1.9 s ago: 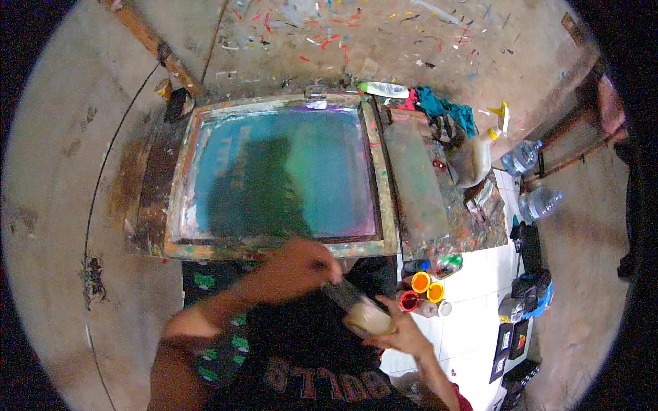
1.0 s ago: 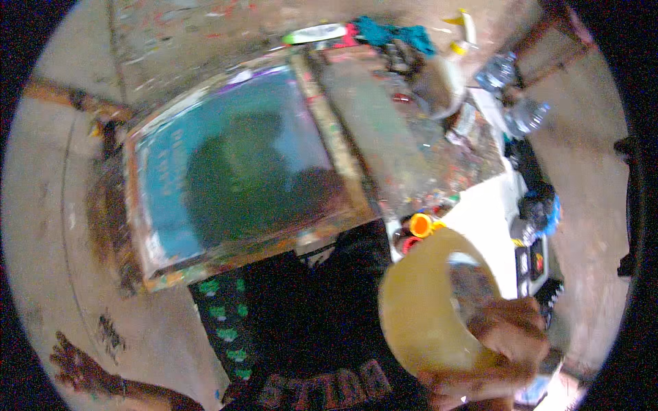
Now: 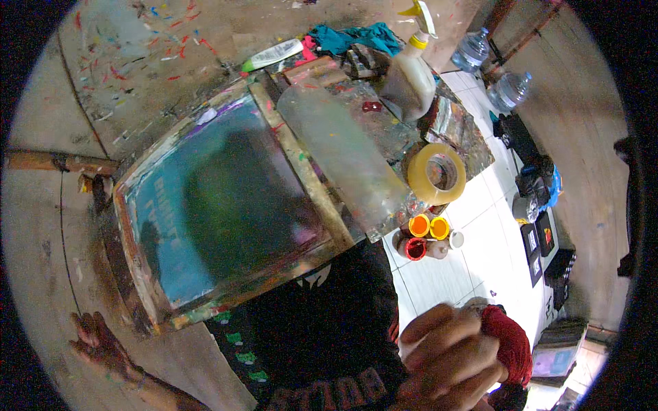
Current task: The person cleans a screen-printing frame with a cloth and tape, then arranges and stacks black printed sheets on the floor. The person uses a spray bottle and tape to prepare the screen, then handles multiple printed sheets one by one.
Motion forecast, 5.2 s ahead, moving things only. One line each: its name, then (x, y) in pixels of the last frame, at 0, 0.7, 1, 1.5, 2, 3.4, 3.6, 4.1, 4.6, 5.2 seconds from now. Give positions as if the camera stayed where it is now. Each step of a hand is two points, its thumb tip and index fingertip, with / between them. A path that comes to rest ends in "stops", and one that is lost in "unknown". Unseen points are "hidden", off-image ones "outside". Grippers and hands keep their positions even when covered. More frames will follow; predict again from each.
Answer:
roll of clear packing tape: (437, 174) (437, 174) (437, 174) (437, 174) (437, 174) (437, 174) (437, 174) (460, 252) (394, 313) (408, 372)
strip of clear tape: hidden (209, 159) (222, 155) (224, 156) (221, 159) hidden hidden hidden hidden hidden
left hand: (71, 336)/(68, 316) (167, 194)/(163, 193) (179, 184)/(171, 183) (185, 186)/(172, 186) (185, 185)/(169, 178) (325, 143)/(323, 108) (401, 160)/(413, 135) (420, 237)/(420, 226) (222, 323)/(220, 316) outside
right hand: (417, 391)/(422, 371) (276, 127)/(274, 124) (279, 127)/(281, 122) (278, 131)/(286, 122) (278, 130)/(289, 116) (432, 204)/(432, 195) (423, 201)/(434, 181) (450, 296)/(467, 271) (380, 330)/(377, 298) outside/(409, 402)

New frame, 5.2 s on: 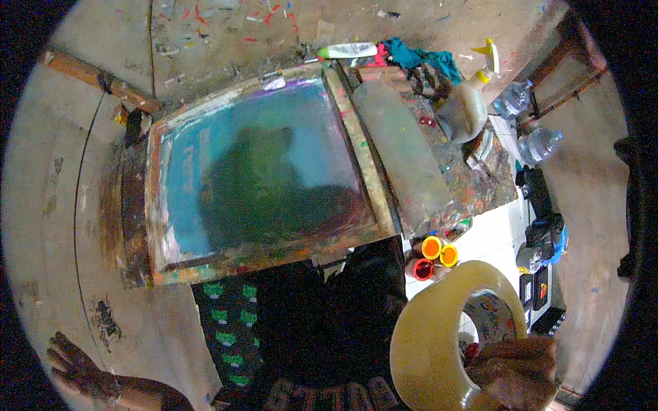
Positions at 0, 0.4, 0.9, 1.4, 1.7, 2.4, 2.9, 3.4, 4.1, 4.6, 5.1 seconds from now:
roll of clear packing tape: (460, 337) (477, 243) (474, 194) (475, 195) (475, 195) (475, 195) (475, 195) (475, 195) (494, 229) (426, 321) (493, 320)
strip of clear tape: hidden hidden hidden hidden (251, 165) (280, 122) (281, 118) hidden hidden hidden hidden
left hand: (77, 384)/(77, 377) (62, 341)/(59, 318) (51, 290)/(60, 292) (66, 262)/(75, 262) (149, 189)/(147, 188) (239, 134)/(225, 126) (240, 128)/(212, 120) (278, 114)/(271, 98) (472, 197)/(471, 193) (280, 268)/(273, 259) (79, 374)/(70, 361)
right hand: (460, 395)/(459, 369) (471, 262)/(475, 253) (453, 189)/(469, 169) (545, 365)/(463, 388) (377, 144)/(381, 143) (330, 109)/(343, 101) (328, 105)/(342, 96) (375, 168)/(379, 159) (477, 249)/(491, 234) (410, 328)/(409, 301) (456, 389)/(466, 372)

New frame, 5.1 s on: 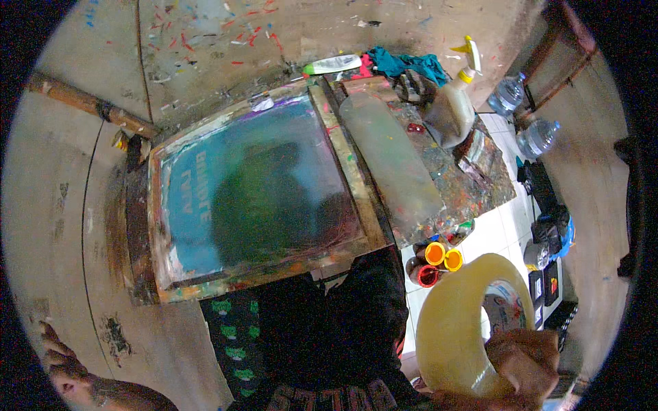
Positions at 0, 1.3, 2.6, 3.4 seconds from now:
roll of clear packing tape: (476, 331) (463, 193) stops
strip of clear tape: hidden hidden (276, 146) (263, 165)
left hand: (87, 379)/(80, 368) (83, 292)/(88, 293) (229, 151)/(223, 152) (237, 187)/(228, 176)
right hand: (440, 399)/(450, 383) (448, 293)/(455, 266) (321, 117)/(329, 110) (299, 155)/(299, 139)

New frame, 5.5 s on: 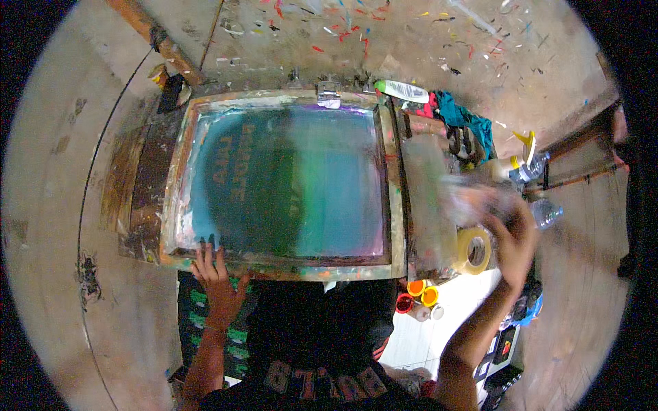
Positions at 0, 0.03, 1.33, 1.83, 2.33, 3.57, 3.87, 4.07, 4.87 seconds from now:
paint-stained squeegee: (470, 198) (436, 188) (505, 241) (475, 240) (466, 228) hidden hidden hidden hidden
teal plastic stool: hidden hidden hidden hidden hidden (310, 326) (310, 326) (310, 326) (315, 262)
left hand: (248, 272)/(218, 247) (248, 272)/(219, 247) (326, 294)/(329, 257) (351, 293)/(347, 261) (381, 309)/(363, 285) (370, 332)/(353, 332) (363, 379)/(353, 381) (352, 368)/(348, 373) (339, 285)/(319, 284)
right hand: (494, 218)/(503, 196) (468, 208)/(476, 179) (520, 254)/(514, 249) (492, 237)/(493, 241) (484, 221)/(487, 224) (484, 128)/(474, 129) (507, 159)/(505, 154) (513, 246)/(512, 241) (341, 297)/(324, 268)

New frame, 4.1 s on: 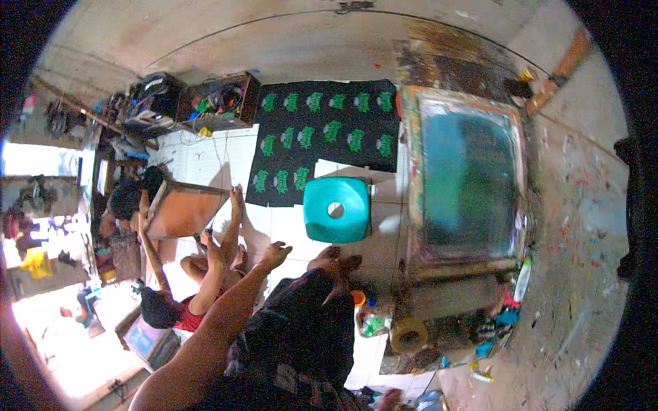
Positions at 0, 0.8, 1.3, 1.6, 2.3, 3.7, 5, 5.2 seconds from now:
teal plastic stool: (336, 210) (379, 206) (388, 203) stops
black sheet with green print: (261, 181) (261, 181) (261, 181) (261, 181) (261, 181) (297, 187) hidden hidden
black sheet with green print: (282, 181) (282, 181) (282, 181) (282, 181) (295, 186) hidden hidden hidden
black sheet with green print: (268, 145) (268, 145) (268, 145) (268, 145) (268, 145) (267, 147) (284, 180) (284, 180)
black sheet with green print: (288, 138) (288, 138) (288, 138) (288, 138) (288, 138) (288, 138) (301, 177) (303, 182)
black sheet with green print: (305, 137) (305, 137) (305, 137) (305, 137) (305, 137) (305, 137) (334, 164) (338, 167)
left hand: (293, 248)/(284, 245) (366, 232)/(367, 214) (257, 199)/(257, 197) (276, 190)/(271, 180) (305, 202)/(303, 190) (272, 165)/(270, 159) (301, 199)/(303, 191) (303, 207)/(302, 199)
right hand: (384, 385)/(389, 384) (360, 233)/(385, 218) (335, 196)/(343, 187) (322, 185)/(332, 178) (308, 186)/(312, 184) (308, 189)/(311, 184) (326, 195)/(329, 191) (331, 199)/(333, 193)

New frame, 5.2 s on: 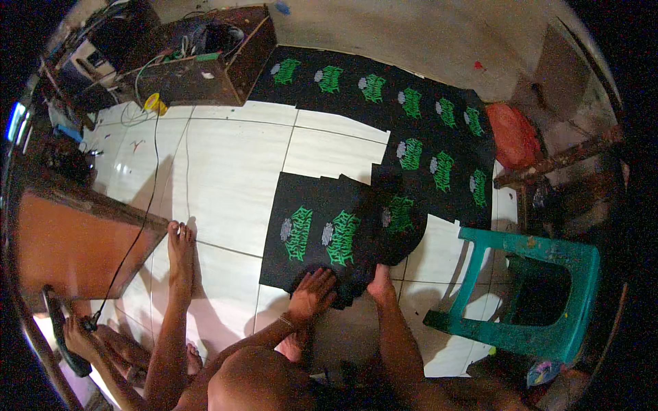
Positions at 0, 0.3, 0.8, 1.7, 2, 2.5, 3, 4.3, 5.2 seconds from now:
black sheet with green print: (295, 232) (295, 231) (286, 227) (330, 231) (333, 235) (333, 235) hidden hidden hidden
black sheet with green print: (397, 214) (400, 216) (425, 219) (366, 264) (366, 264) (366, 264) (366, 264) hidden hidden
black sheet with green print: (409, 154) (409, 154) (409, 154) (409, 154) (409, 154) (406, 161) (370, 190) hidden hidden
black sheet with green print: (441, 171) (441, 171) (441, 171) (441, 171) (441, 171) (441, 162) (438, 160) (329, 272) hidden
black sheet with green print: (478, 188) (478, 188) (478, 188) (478, 188) (478, 188) (478, 188) (478, 188) (437, 172) (339, 252)
left hand: (327, 290)/(329, 273) (292, 246)/(264, 225) (275, 235)/(271, 231) (321, 255)/(305, 242) (349, 205)/(340, 187) (391, 174)/(380, 168) (336, 215)/(333, 209) (304, 280)/(295, 283) (312, 260)/(298, 242)
right hand: (367, 269)/(369, 259) (429, 249)/(428, 255) (438, 239)/(444, 227) (401, 249)/(407, 248) (417, 205)/(434, 194) (432, 196)/(445, 187) (463, 188)/(466, 182) (440, 196)/(448, 197) (363, 271)/(381, 267)

